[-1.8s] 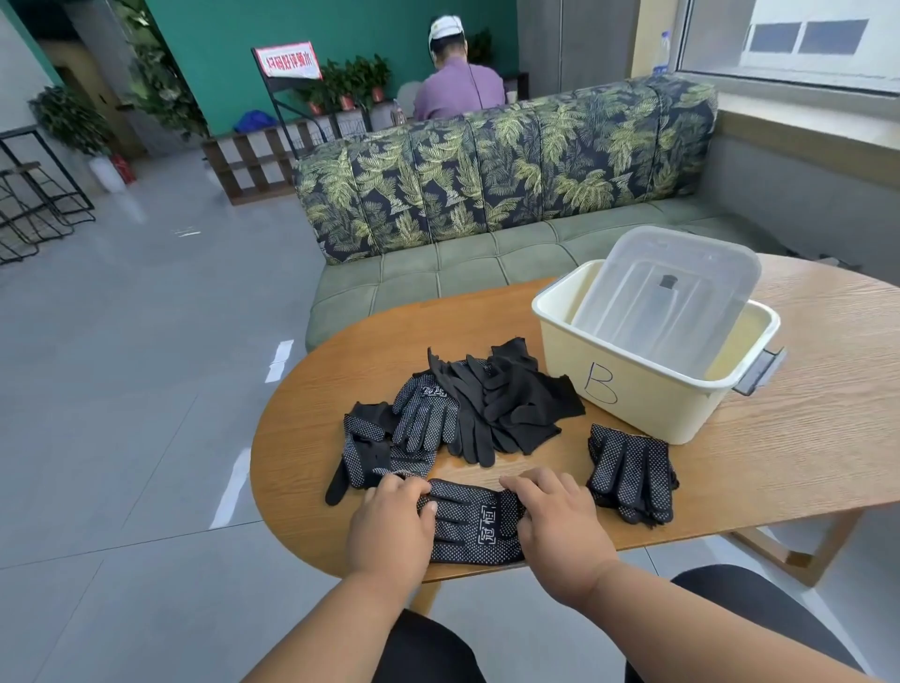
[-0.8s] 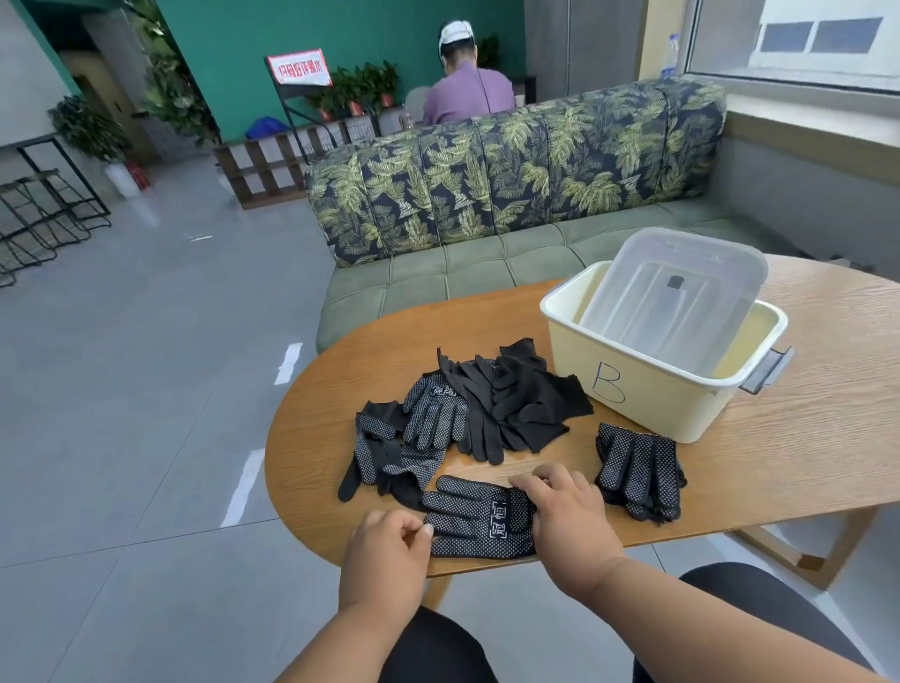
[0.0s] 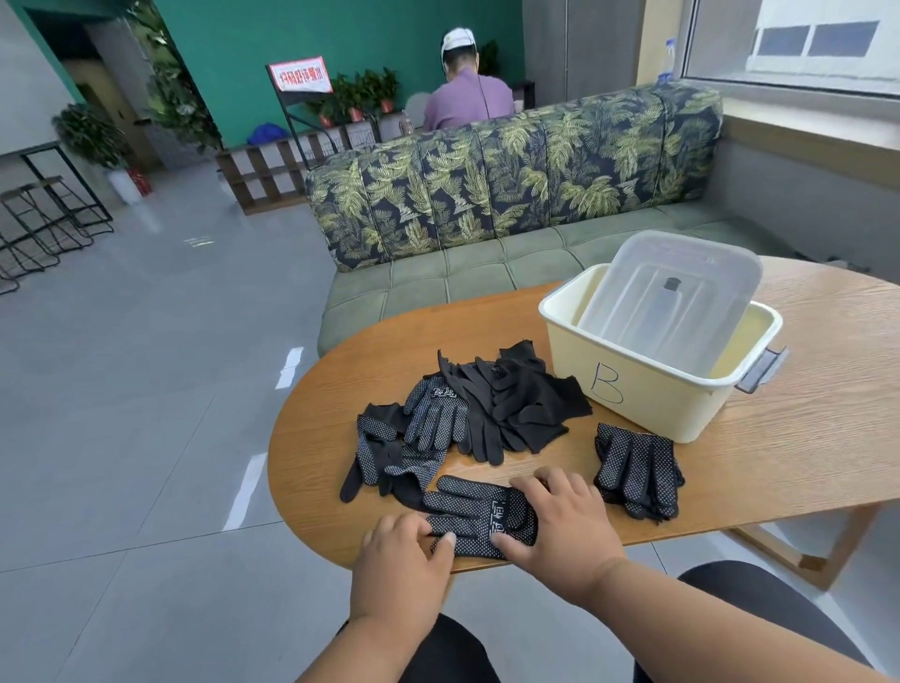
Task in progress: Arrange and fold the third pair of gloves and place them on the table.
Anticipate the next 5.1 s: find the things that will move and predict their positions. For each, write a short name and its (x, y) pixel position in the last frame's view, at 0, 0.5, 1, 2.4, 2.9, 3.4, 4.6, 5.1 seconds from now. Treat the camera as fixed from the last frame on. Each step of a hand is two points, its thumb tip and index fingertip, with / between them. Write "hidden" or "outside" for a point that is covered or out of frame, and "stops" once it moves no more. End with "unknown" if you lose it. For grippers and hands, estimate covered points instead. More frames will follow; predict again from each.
pair of black dotted gloves: (481, 518) (477, 518) (476, 518) (488, 516) (496, 520) (498, 510) (507, 513) (494, 506)
left hand: (450, 524)/(433, 520) (457, 537)/(440, 553) (466, 536)/(451, 524) (481, 516)/(476, 520) (494, 537)/(479, 534) (525, 593)/(509, 522) (499, 534)/(496, 531) (483, 511)/(469, 491)
right hand: (492, 530)/(513, 477) (491, 532)/(503, 483) (486, 539)/(501, 514) (486, 550)/(509, 522) (526, 520)/(516, 502) (524, 506)/(533, 472) (530, 528)/(517, 516) (501, 497)/(501, 455)

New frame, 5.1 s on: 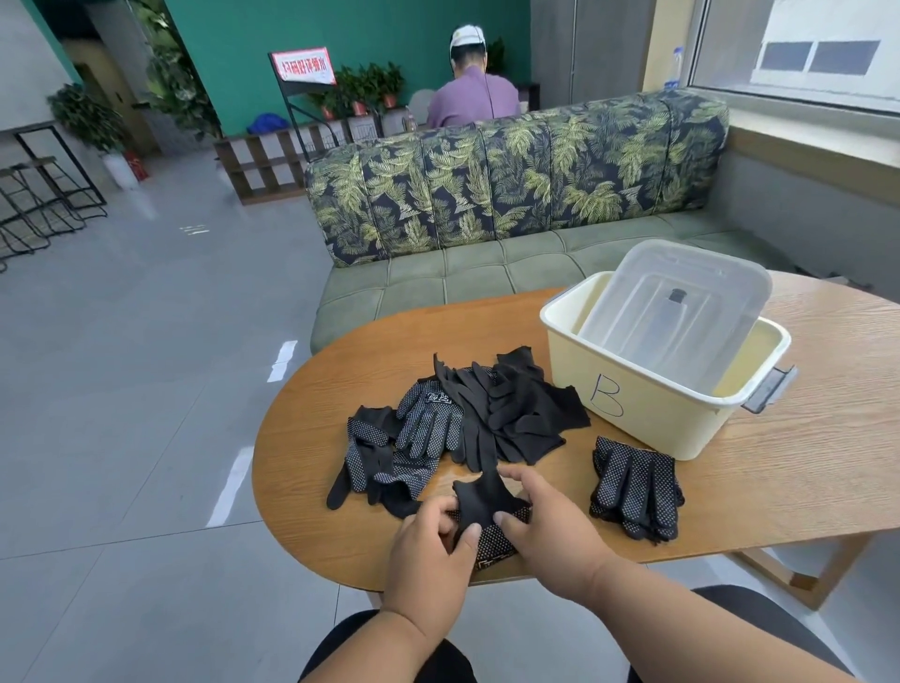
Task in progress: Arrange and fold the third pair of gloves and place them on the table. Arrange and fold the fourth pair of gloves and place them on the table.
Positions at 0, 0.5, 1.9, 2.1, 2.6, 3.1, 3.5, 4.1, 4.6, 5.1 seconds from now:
pair of black dotted gloves: (488, 521) (484, 536) (633, 467) (629, 471) (621, 474) (604, 471) (614, 475) stops
black glove, plain back: (399, 480) (399, 480) (399, 480) (399, 480) (399, 480) (399, 480) (399, 480) (407, 485) (414, 480) (471, 481)
left hand: (475, 525)/(462, 503) (492, 571)/(478, 523) (453, 534)/(457, 530) (455, 534)/(458, 527) (444, 535)/(459, 522) (446, 537)/(460, 527) (424, 525)/(420, 489) (418, 521)/(416, 488) (429, 500)/(424, 461) (412, 501)/(448, 465)
right hand: (495, 511)/(497, 466) (512, 560)/(488, 516) (644, 467)/(649, 466) (636, 471)/(655, 452) (647, 469)/(648, 468) (621, 463)/(638, 438) (546, 490)/(539, 471) (512, 547)/(505, 537) (510, 548)/(503, 529) (487, 510)/(481, 490)

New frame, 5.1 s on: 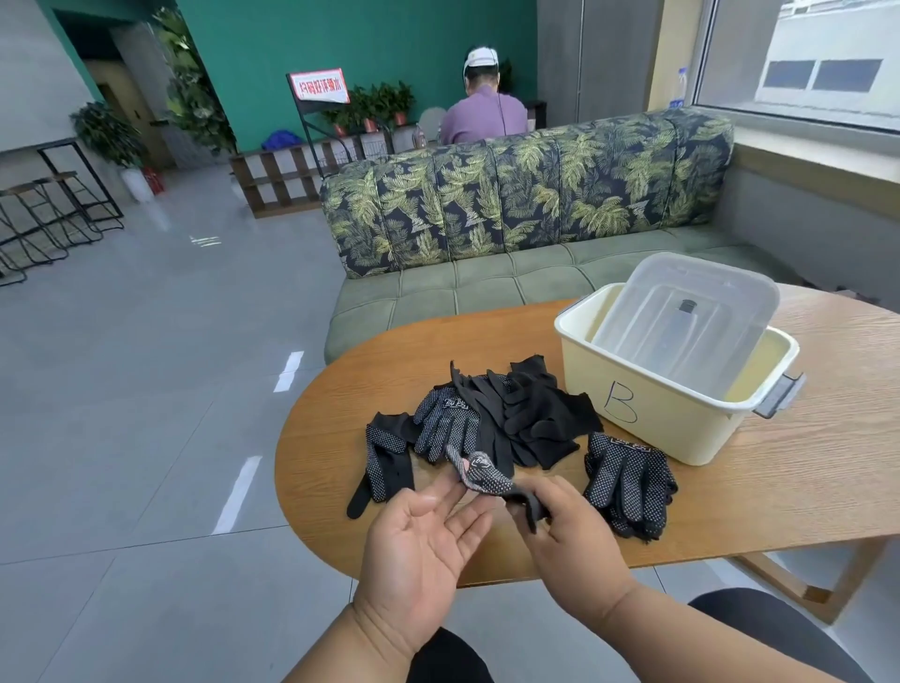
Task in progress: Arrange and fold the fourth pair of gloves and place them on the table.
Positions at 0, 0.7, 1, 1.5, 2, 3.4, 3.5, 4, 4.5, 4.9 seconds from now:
black glove, plain back: (492, 480) (459, 524) (468, 524) (472, 525) (475, 558) (474, 530) (470, 529) (466, 524) stops
black glove with dotted thumb: (387, 458) (387, 458) (388, 448) (358, 492) (443, 519) (397, 512) (378, 504) (350, 454) stops
dotted black glove with logo: (447, 423) (447, 423) (447, 423) (447, 423) (447, 423) (447, 423) (447, 423) (447, 423) (448, 420) (429, 466)
left hand: (438, 497)/(471, 465) (362, 495)/(371, 481) (395, 486)/(383, 465) (341, 477)/(327, 479) (435, 502)/(441, 470) (355, 482)/(365, 472) (339, 480)/(347, 470) (342, 464)/(335, 438) (445, 444)/(440, 431) (419, 418)/(395, 447)
right hand: (507, 509)/(502, 489) (503, 494)/(496, 507) (513, 507)/(507, 511) (517, 509)/(548, 513) (497, 497)/(493, 522) (497, 505)/(494, 484) (504, 512)/(499, 497) (517, 502)/(509, 495) (517, 503)/(509, 497) (515, 492)/(506, 499)

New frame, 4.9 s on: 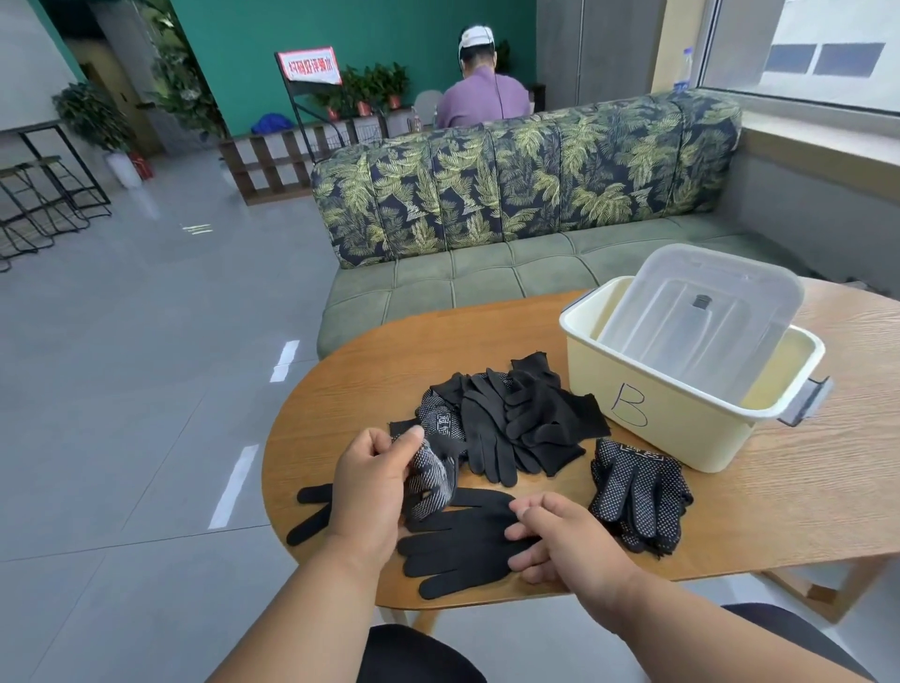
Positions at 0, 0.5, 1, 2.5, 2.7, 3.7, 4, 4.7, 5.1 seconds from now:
black glove, plain back: (468, 542) (490, 520) (490, 520) hidden hidden hidden hidden hidden hidden
dotted black glove with logo: (426, 479) (424, 536) (404, 534) (481, 542) stops
left hand: (415, 427)/(389, 459) (417, 496)/(381, 514) (379, 485)/(357, 503) (433, 544)/(419, 503) (420, 539)/(411, 512) (400, 523)/(403, 532) (430, 532)/(416, 501) (464, 557)/(428, 499) (461, 486)/(454, 483)
right hand: (519, 505)/(508, 511) (478, 525)/(466, 535) (438, 542)/(428, 539) (554, 532)/(557, 525) (528, 541)/(550, 497) (544, 547)/(531, 525) (541, 548)/(530, 528) (511, 554)/(501, 516) (516, 566)/(508, 524)

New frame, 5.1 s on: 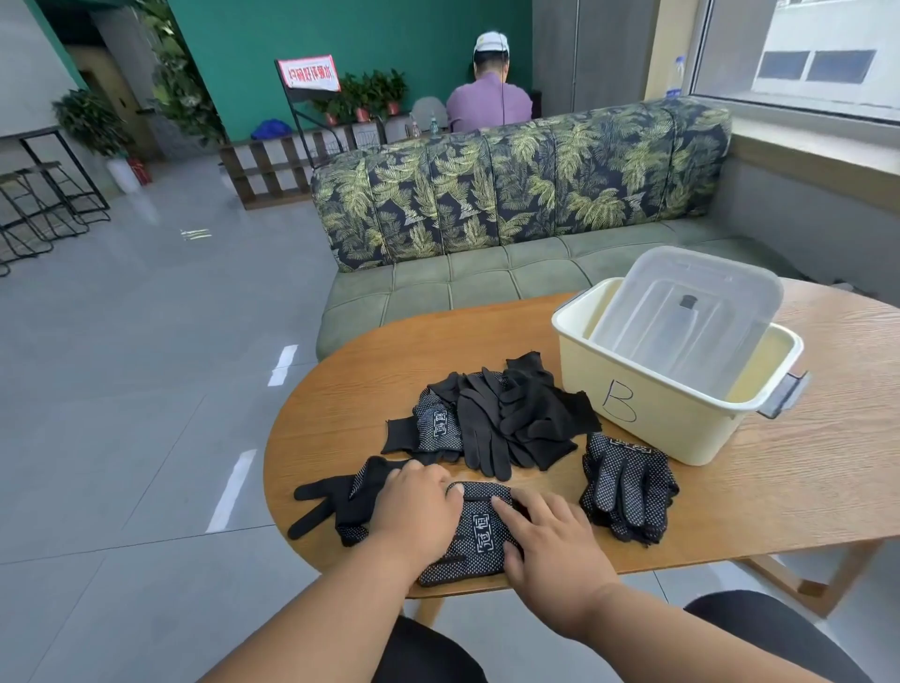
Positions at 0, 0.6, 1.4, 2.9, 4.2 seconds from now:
left hand: (457, 479)/(449, 477) (467, 473)/(469, 479) (496, 512)/(492, 496) (448, 561)/(426, 562) (454, 604)/(463, 562)
right hand: (510, 556)/(502, 516) (507, 545)/(501, 497) (507, 542)/(502, 490) (480, 555)/(505, 524) (474, 556)/(502, 517)

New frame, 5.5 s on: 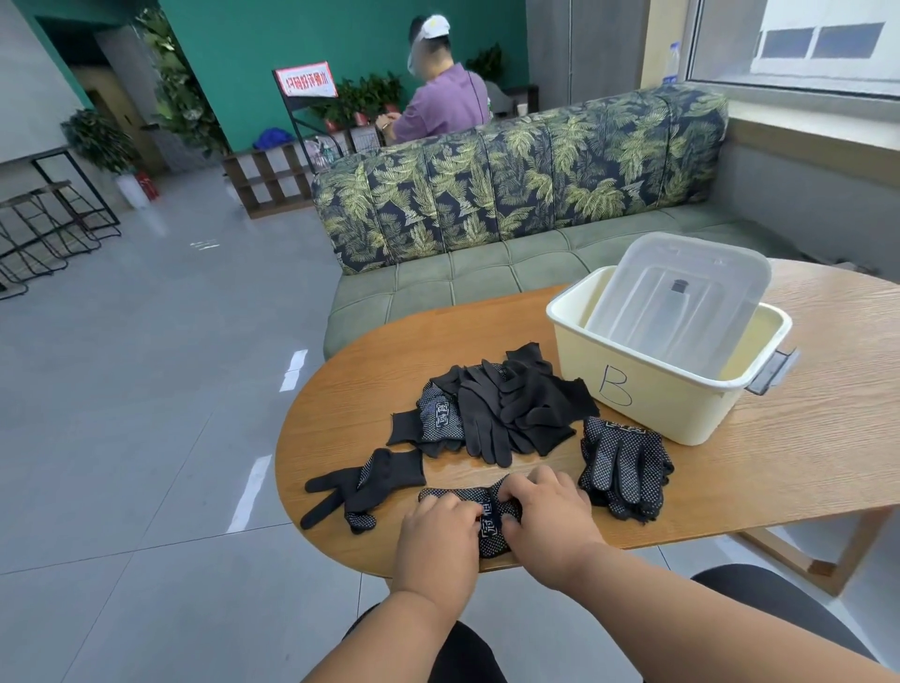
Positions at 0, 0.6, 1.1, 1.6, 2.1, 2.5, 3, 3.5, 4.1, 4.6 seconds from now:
dotted black glove with logo: (487, 520) (484, 504) (476, 511) (476, 513) (479, 511) (510, 473) (619, 456) (614, 456) (612, 453) (620, 455)
left hand: (477, 505)/(484, 489) (517, 551)/(502, 532) (459, 500)/(453, 511) (490, 545)/(468, 493) (478, 514)/(474, 500) (473, 483)/(483, 482) (458, 508)/(463, 501) (461, 520)/(465, 509) stops
right hand: (504, 511)/(501, 495) (516, 508)/(503, 482) (509, 537)/(482, 505) (502, 534)/(488, 491) (490, 523)/(494, 513) (520, 461)/(520, 464) (639, 435)/(641, 450) (635, 440)/(644, 451) (628, 433)/(623, 433) (643, 436)/(627, 437)

